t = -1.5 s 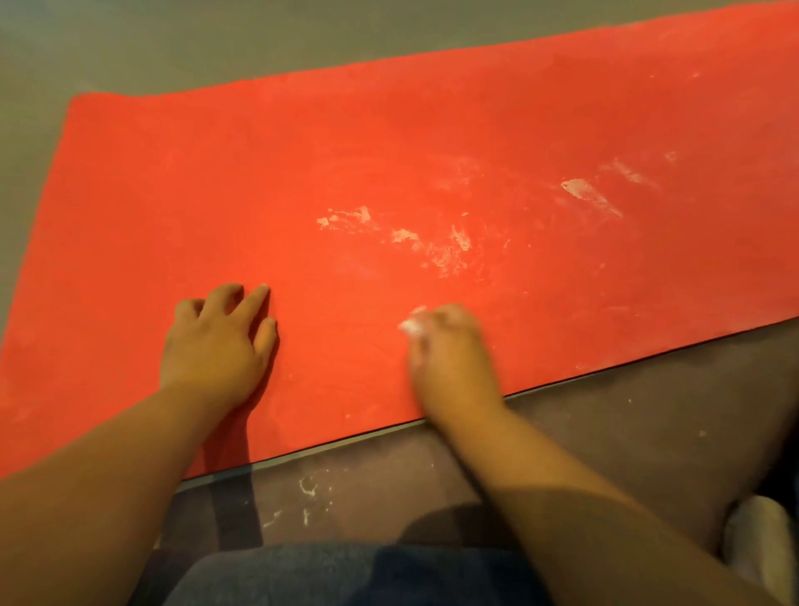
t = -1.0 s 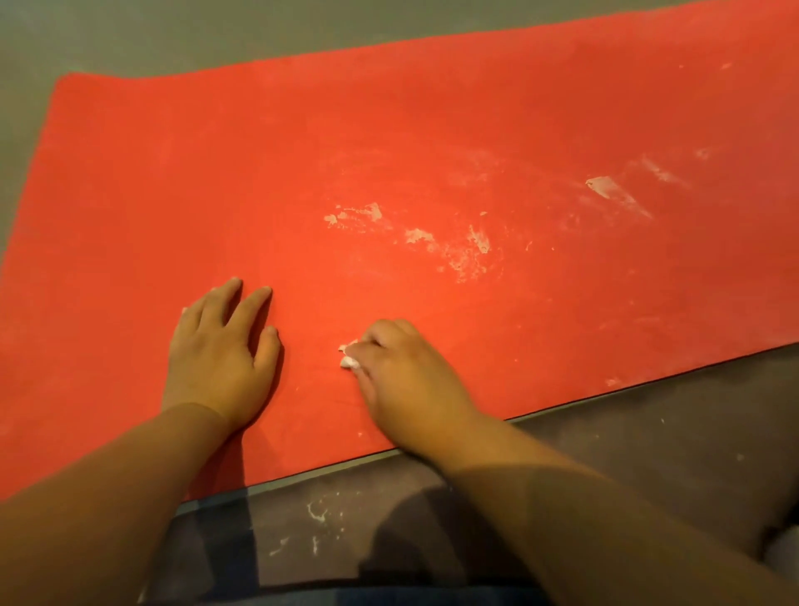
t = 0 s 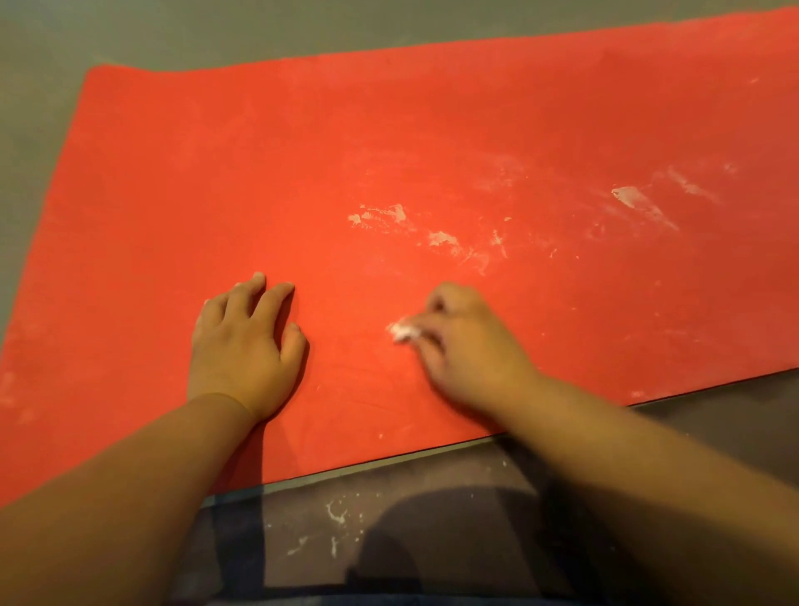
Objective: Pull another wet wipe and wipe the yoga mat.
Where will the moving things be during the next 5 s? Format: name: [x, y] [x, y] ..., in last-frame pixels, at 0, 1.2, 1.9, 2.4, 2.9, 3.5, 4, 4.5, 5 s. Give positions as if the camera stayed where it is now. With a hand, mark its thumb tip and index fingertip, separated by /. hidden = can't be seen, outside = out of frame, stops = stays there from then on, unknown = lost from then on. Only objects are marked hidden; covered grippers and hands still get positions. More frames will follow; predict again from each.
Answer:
crumpled white wet wipe: [403, 331] [415, 263] [448, 250] [442, 228] [447, 208] [365, 240] [356, 237] [335, 258] [351, 258]
right hand: [414, 327]/[404, 318] [429, 269]/[419, 267] [466, 253]/[453, 250] [449, 226]/[445, 224] [459, 206]/[452, 202] [370, 235]/[367, 238] [365, 236]/[356, 234] [340, 258]/[333, 261] [358, 258]/[349, 258]

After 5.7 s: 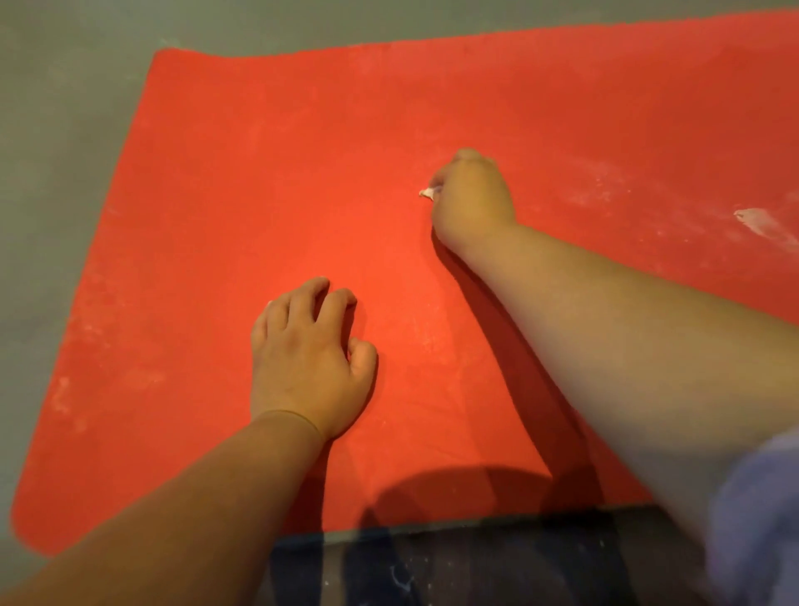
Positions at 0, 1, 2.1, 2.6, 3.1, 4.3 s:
crumpled white wet wipe: [428, 192] [482, 263] [478, 327] [496, 261] [434, 324] [529, 189]
left hand: [354, 340]/[344, 304] [354, 337]/[345, 301] [350, 333]/[344, 299] [348, 335]/[344, 299] [446, 363]/[452, 337] [517, 207]/[523, 207]
right hand: [437, 181]/[433, 180] [495, 272]/[482, 264] [475, 326]/[488, 327] [490, 265]/[508, 261] [563, 276]/[553, 273] [603, 287]/[593, 297]

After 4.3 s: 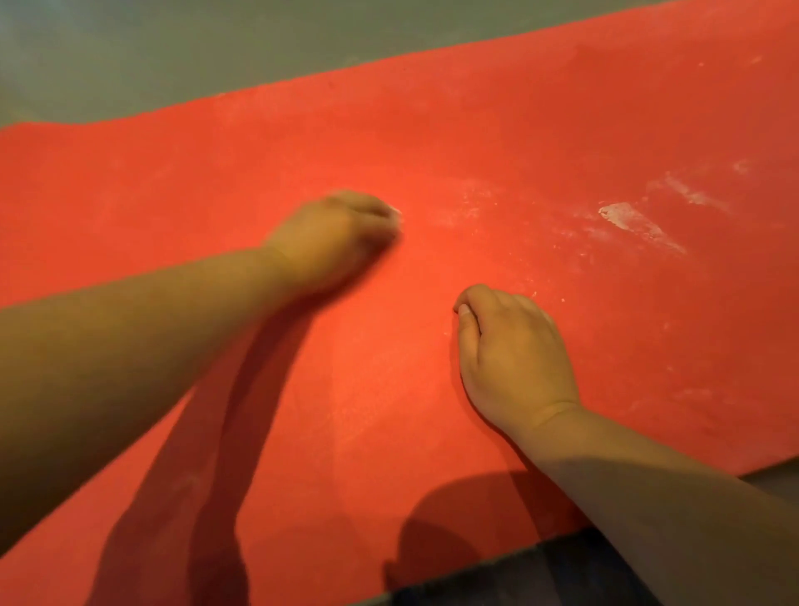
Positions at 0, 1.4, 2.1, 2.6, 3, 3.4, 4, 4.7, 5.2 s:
crumpled white wet wipe: [395, 217] [466, 183] [470, 204] [436, 221] [420, 227] [316, 239] [387, 142] [227, 175] [233, 129]
left hand: [381, 239]/[391, 236] [449, 183]/[464, 188] [456, 224]/[467, 227] [423, 247]/[440, 240] [265, 243]/[257, 202] [200, 234]/[198, 209] [209, 207]/[196, 171] [203, 144]/[197, 117] [176, 142]/[175, 146]
right hand: [466, 312]/[463, 322] [468, 317]/[464, 321] [465, 313]/[463, 320] [466, 310]/[464, 320] [434, 247]/[451, 205] [316, 233]/[339, 237] [389, 141]/[398, 145] [234, 178]/[229, 178] [241, 129]/[244, 133]

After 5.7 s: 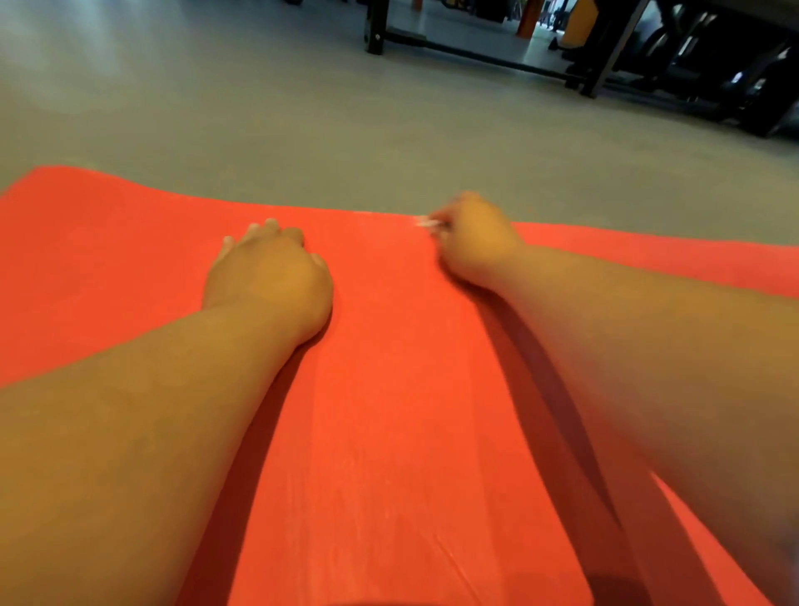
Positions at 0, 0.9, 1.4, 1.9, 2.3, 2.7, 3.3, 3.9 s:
crumpled white wet wipe: [428, 224] [445, 229] [484, 230] [526, 241] [564, 253] [492, 315] outside hidden
left hand: [299, 253]/[291, 244] [299, 257]/[294, 249] [301, 260]/[302, 240] [309, 257]/[306, 236] [304, 264]/[308, 251] [372, 339]/[355, 275] outside unknown
right hand: [444, 234]/[438, 232] [458, 235]/[446, 230] [493, 240]/[491, 240] [534, 250]/[540, 256] [574, 260]/[576, 264] [508, 322]/[486, 305] outside unknown

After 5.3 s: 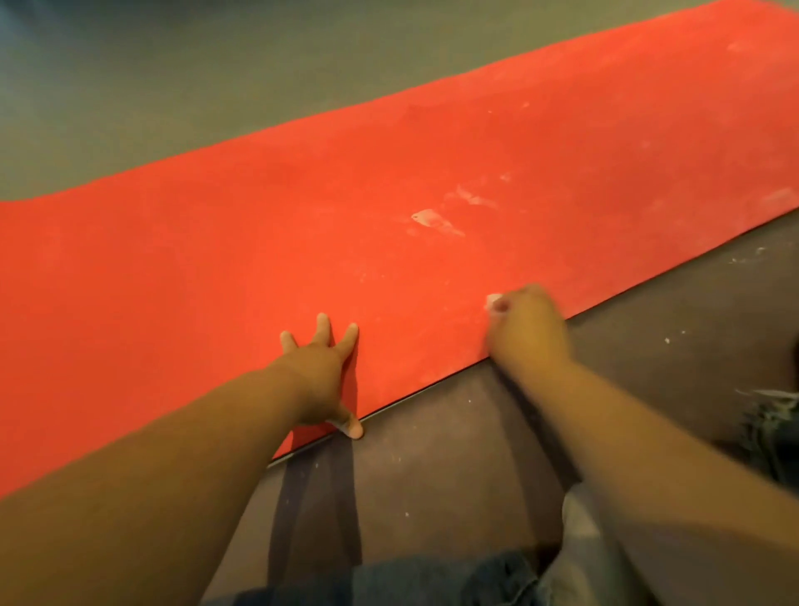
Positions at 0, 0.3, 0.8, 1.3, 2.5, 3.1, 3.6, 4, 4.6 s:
crumpled white wet wipe: [496, 302] [462, 322] [428, 359] [354, 274] [386, 368] [502, 318] [513, 299] [470, 329] [530, 308]
left hand: [360, 433]/[353, 320] [356, 417]/[358, 314] [409, 404]/[418, 353] [342, 271]/[354, 262] [366, 386]/[393, 369] [322, 386]/[327, 347] [327, 374]/[332, 349] [357, 399]/[338, 343] [355, 382]/[382, 341]
right hand: [506, 319]/[496, 310] [471, 331]/[462, 323] [467, 359]/[432, 345] [494, 339]/[480, 328] [484, 330]/[476, 323] [492, 317]/[499, 316] [501, 295]/[511, 298] [457, 330]/[472, 336] [527, 301]/[542, 308]

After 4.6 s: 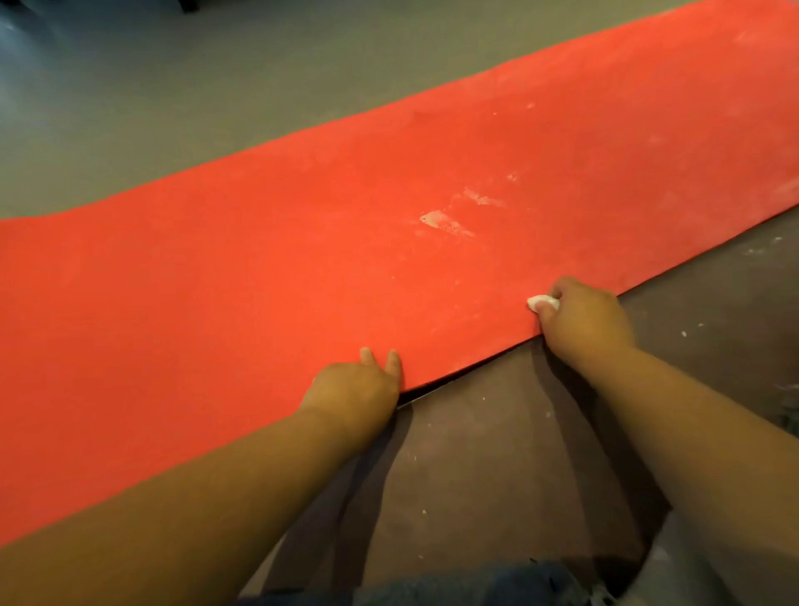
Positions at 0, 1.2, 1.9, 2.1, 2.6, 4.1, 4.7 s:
crumpled white wet wipe: [542, 304] [471, 314] [403, 379] [511, 306] [542, 284] [336, 327] [427, 259]
red yoga mat: [392, 244] [401, 271] stops
left hand: [369, 380]/[394, 340] [328, 407]/[343, 318] [319, 401]/[343, 311] [314, 398]/[339, 308] [307, 396]/[338, 301] [284, 327]/[281, 297] [282, 323]/[281, 295]
right hand: [539, 296]/[554, 304] [471, 312]/[479, 320] [401, 373]/[390, 372] [506, 299]/[520, 309] [557, 289]/[555, 287] [326, 346]/[331, 338] [430, 257]/[421, 259]

